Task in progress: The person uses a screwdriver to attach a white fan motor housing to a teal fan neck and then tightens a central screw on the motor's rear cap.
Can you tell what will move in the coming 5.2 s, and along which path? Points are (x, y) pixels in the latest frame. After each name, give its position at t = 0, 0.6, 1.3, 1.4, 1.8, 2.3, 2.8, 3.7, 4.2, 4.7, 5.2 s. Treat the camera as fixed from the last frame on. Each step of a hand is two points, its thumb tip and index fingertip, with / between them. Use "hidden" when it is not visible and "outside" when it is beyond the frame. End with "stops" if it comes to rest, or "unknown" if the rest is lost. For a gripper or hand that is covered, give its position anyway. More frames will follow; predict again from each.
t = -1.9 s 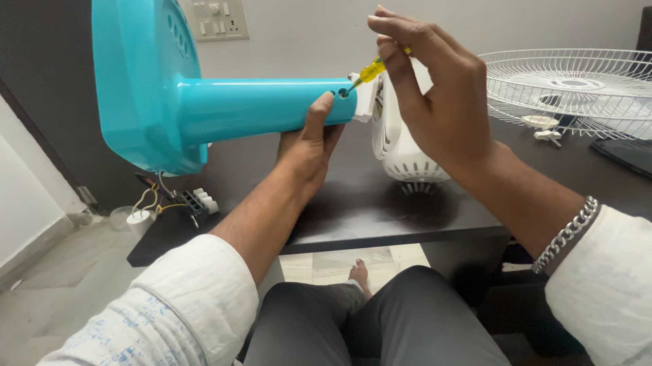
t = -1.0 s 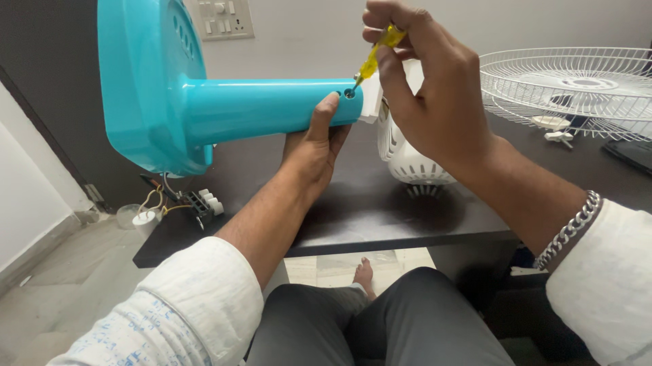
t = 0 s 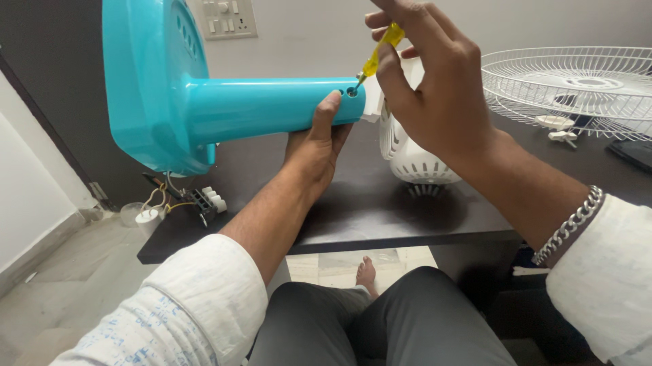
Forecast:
teal fan base with neck: (202, 106) (197, 109) (202, 111) (201, 113) (200, 114) (201, 115) (201, 116) (204, 118) (215, 126) stops
white fan motor housing: (415, 150) (415, 150) (415, 150) (415, 150) (415, 150) (415, 150) (415, 150) (423, 146) (423, 152) (434, 152) (434, 152)
yellow screwdriver: (374, 61) (372, 51) (361, 52) (360, 52) (355, 52) (363, 52) (359, 50) (369, 56) (387, 82) (379, 86) (390, 100)
left hand: (339, 94)/(324, 90) (336, 94)/(323, 90) (336, 95)/(320, 90) (336, 95)/(319, 90) (336, 95)/(322, 88) (338, 94)/(323, 90) (338, 93)/(327, 89) (334, 96)/(329, 96) (322, 103)/(331, 123) (360, 143)/(357, 139) (367, 165)/(374, 155)
right hand: (382, 47)/(371, 1) (364, 47)/(368, 10) unknown

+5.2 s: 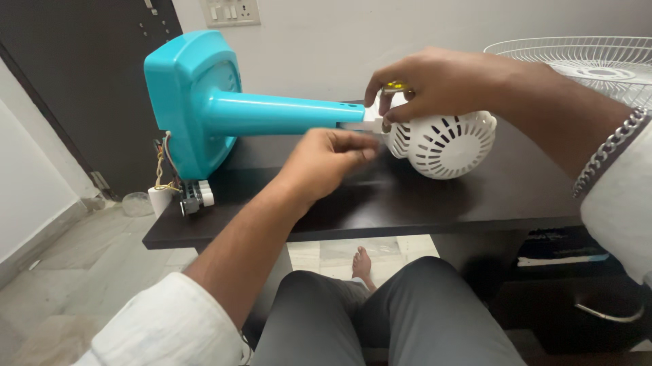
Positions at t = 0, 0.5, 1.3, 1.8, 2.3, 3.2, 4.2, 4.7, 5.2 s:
teal fan base with neck: (218, 111) (218, 111) (218, 111) (227, 109) (249, 102) stops
yellow screwdriver: (395, 86) (435, 69) (396, 44) (391, 77) (412, 65) (392, 66) (497, 63) (553, 134) (533, 127)
small brass bolt: hidden hidden hidden hidden (378, 97) (375, 91) (441, 80) (452, 120) (418, 150)
left hand: (370, 153)/(378, 143) (380, 61)/outside (346, 105)/(344, 143) (325, 93)/(337, 115) (353, 90)/(353, 105) (355, 87)/(354, 99) (435, 79)/(440, 82) (467, 133)/(460, 114) (421, 162)/(417, 150)
right hand: (387, 121)/(367, 99) (390, 46)/(381, 64) (375, 61)/(373, 58) (376, 92)/(375, 86) (392, 82)/(394, 77) (378, 84)/(376, 77) (453, 84)/(455, 75) (517, 149)/(515, 143) (515, 135)/(524, 133)

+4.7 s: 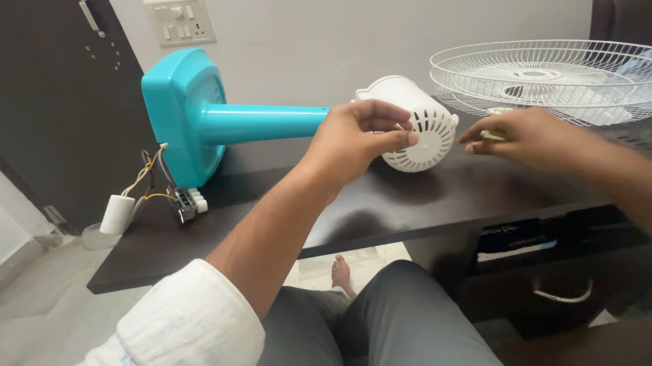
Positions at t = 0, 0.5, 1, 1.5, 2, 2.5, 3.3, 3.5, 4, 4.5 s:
yellow screwdriver: (493, 135) (480, 129) (480, 140) (480, 155) stops
small brass bolt: (401, 128) (375, 158) (351, 173) (340, 154) (277, 163) (282, 171) stops
left hand: (414, 140)/(409, 122) (377, 169)/(374, 158) (360, 173)/(361, 162) (345, 161)/(340, 143) (280, 170)/(281, 160) (276, 175)/(280, 173) (269, 175)/(280, 164) (271, 175)/(277, 162) (273, 176)/(272, 161) (273, 176)/(272, 161)
right hand: (468, 150)/(466, 145) (468, 137)/(477, 134) (461, 130)/(476, 131) (488, 63)/(483, 68) (286, 145)/(275, 133) (293, 178)/(284, 163) (298, 176)/(286, 163) (294, 172)/(283, 155) (298, 174)/(290, 162) (300, 172)/(293, 162)

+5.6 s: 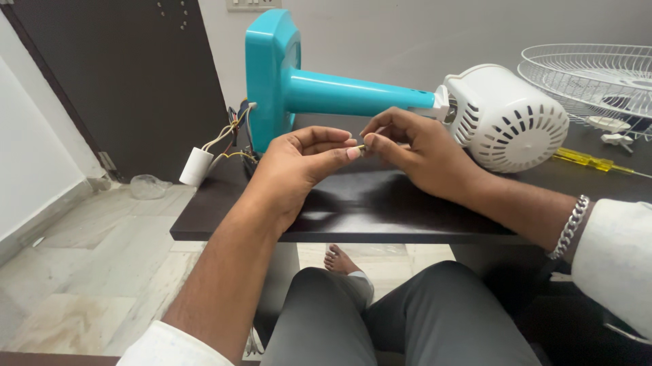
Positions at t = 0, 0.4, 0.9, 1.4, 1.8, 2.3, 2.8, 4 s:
small brass bolt: (360, 148) (360, 148) (360, 146) (360, 143) (358, 142) (361, 140) (363, 143) (387, 147)
small silver nut: (366, 146) (366, 146) (365, 146) (365, 142) (361, 141) (358, 140) (357, 143) (398, 148)
left hand: (351, 153)/(349, 139) (353, 150)/(349, 139) (352, 152)/(348, 140) (354, 150)/(347, 140) (350, 148)/(345, 137) (351, 147)/(343, 134) (350, 144)/(337, 126) (393, 156)/(381, 128)
right hand: (372, 139)/(366, 139) (370, 151)/(363, 145) (371, 149)/(365, 126) (374, 158)/(369, 141) (368, 159)/(372, 158) (366, 169)/(369, 137) (365, 177)/(366, 146) (414, 163)/(412, 148)

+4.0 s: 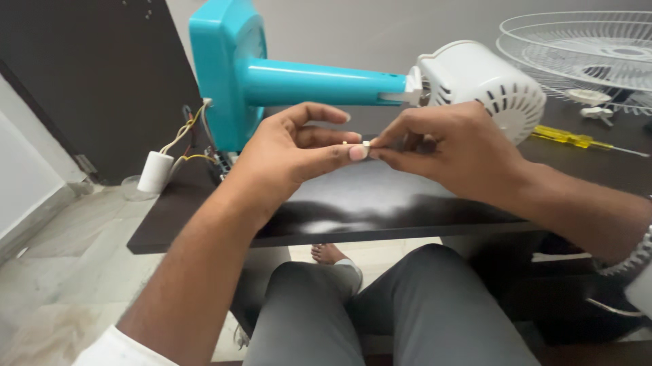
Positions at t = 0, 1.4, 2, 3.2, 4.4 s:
teal fan base with neck: (250, 80) (250, 80) (250, 80) (246, 71) (291, 66)
white fan motor housing: (481, 86) (481, 86) (481, 86) (478, 103) (489, 108)
yellow screwdriver: (579, 140) (579, 140) (534, 132) (490, 54) (522, 61)
small brass bolt: (354, 144) (615, 118) hidden hidden (612, 122)
left hand: (358, 155)/(347, 124) (422, 80)/(419, 65) (364, 85)/(360, 72) (364, 122)/(346, 75) (226, 125)/(189, 68)
right hand: (385, 159)/(381, 143) (619, 119)/(628, 108) (533, 141)/(538, 121) (458, 107)/(488, 49) (491, 122)/(498, 54)

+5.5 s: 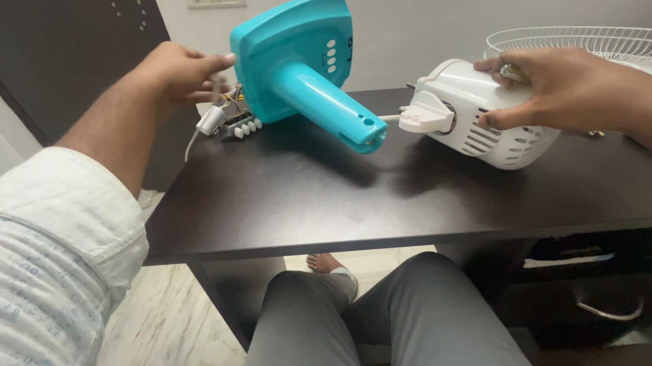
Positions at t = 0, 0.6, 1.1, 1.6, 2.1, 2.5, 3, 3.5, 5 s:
teal fan base with neck: (301, 83) (301, 83) (301, 83) (301, 83) (301, 83) (300, 74) (303, 72) (303, 65) (236, 76)
white fan motor housing: (482, 115) (477, 113) (467, 116) (465, 115) (472, 125) (467, 131) (463, 136) (456, 139) (450, 119)
yellow screwdriver: (510, 71) (519, 70) (504, 82) (510, 79) (533, 84) (531, 39) (516, 73) (527, 103) (511, 155)
left hand: (225, 66)/(219, 74) (228, 125)/(232, 104) (354, 101)/(336, 67) (423, 160)/(399, 96) (380, 115)/(360, 74) (322, 95)/(256, 89) (329, 92)/(273, 88) (339, 141)/(355, 90) (332, 144)/(330, 91)
right hand: (488, 128)/(493, 66) (478, 128)/(500, 64) (467, 146)/(491, 77) (461, 133)/(504, 72) (485, 119)/(544, 99) (498, 47)/(508, 53) (487, 78)/(503, 82) (493, 79)/(511, 94) (497, 158)/(495, 150)

